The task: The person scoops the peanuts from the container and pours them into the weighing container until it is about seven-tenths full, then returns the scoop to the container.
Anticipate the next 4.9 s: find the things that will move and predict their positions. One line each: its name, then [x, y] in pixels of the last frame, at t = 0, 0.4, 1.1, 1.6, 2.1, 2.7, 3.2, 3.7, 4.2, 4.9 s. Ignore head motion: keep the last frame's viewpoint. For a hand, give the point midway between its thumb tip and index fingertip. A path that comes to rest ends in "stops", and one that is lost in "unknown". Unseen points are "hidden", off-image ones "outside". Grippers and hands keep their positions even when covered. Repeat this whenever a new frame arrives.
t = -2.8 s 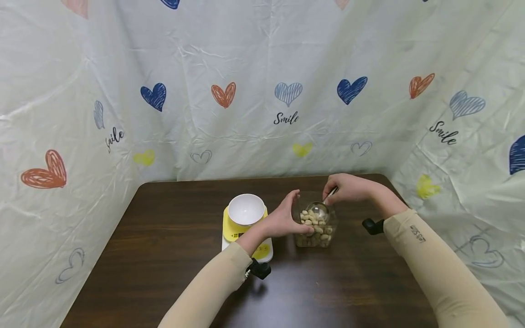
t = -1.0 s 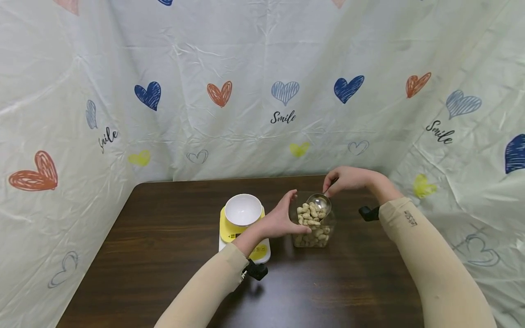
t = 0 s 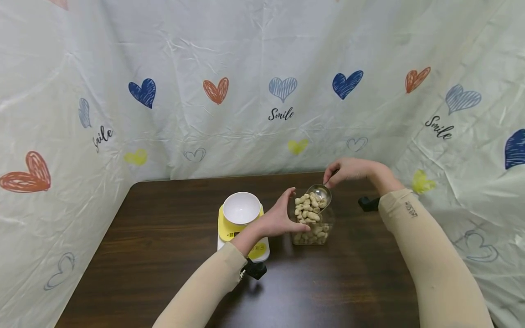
metal scoop: [318, 197] [323, 194] [321, 193] [293, 186] [270, 187] [264, 191] [265, 190] [292, 179] [321, 190] [314, 203]
scoopful of peanuts: [309, 206] [315, 201] [311, 199] [284, 189] [262, 191] [251, 201] [240, 213] stops
left hand: [310, 206] [310, 206] [301, 204] [252, 201] [242, 208] [243, 210] [242, 210] [247, 200] [291, 204] [309, 206]
right hand: [334, 185] [342, 183] [341, 185] [318, 178] [295, 181] [286, 183] [287, 181] [317, 173] [345, 180] [334, 188]

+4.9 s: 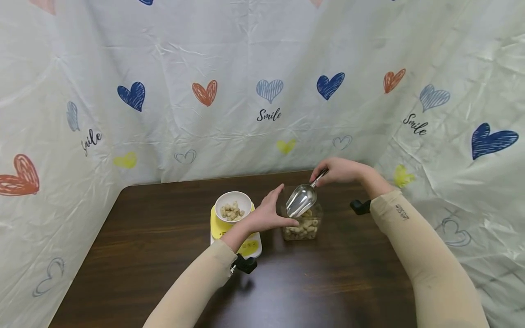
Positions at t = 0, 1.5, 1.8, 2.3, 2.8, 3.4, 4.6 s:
right hand: [321, 183] [310, 197] [313, 196] [315, 194] [317, 193] [318, 192] [321, 185]

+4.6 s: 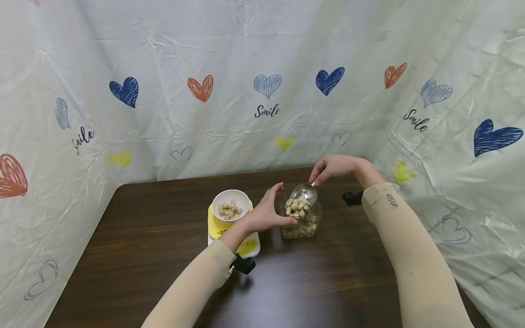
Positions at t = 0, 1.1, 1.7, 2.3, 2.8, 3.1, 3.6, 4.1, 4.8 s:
metal scoop: [304, 196] [309, 190] [298, 184] [267, 183] [253, 187] [254, 186] [259, 183] [295, 174] [307, 190]
scoopful of peanuts: [298, 206] [302, 198] [290, 191] [260, 188] [247, 193] [243, 196] [231, 210] hidden hidden
left hand: [297, 201] [289, 200] [234, 203] [228, 207] [231, 207] [231, 207] [231, 206] [250, 196] [292, 202]
right hand: [320, 183] [328, 179] [321, 176] [291, 176] [276, 177] [275, 176] [282, 172] [320, 165] [326, 177]

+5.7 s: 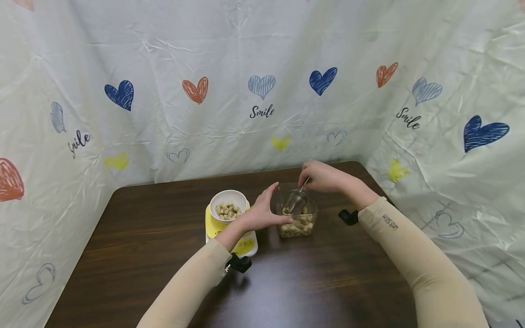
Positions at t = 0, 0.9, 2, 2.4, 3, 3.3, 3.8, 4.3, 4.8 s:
right hand: [309, 190] [308, 195] [314, 187] [314, 185] stops

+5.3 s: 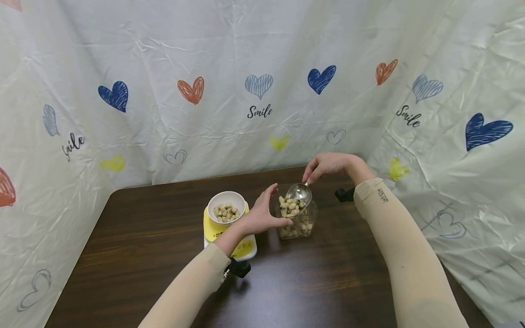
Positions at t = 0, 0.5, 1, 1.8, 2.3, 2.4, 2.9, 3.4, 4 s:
metal scoop: [298, 195] [301, 193] [303, 191] [291, 185] [267, 185] [262, 185] [247, 187] [249, 182] [273, 175]
scoopful of peanuts: [290, 206] [292, 203] [295, 200] [282, 192] [259, 190] [253, 190] [240, 193] [223, 208] [223, 208]
single peanut in shell: hidden [278, 206] [267, 242] stops
left hand: [291, 202] [292, 202] [291, 202] [251, 193] [224, 205] [224, 207] [227, 208] [226, 208] [227, 198]
right hand: [313, 182] [318, 178] [321, 176] [314, 174] [292, 174] [287, 174] [270, 174] [270, 169] [296, 163]

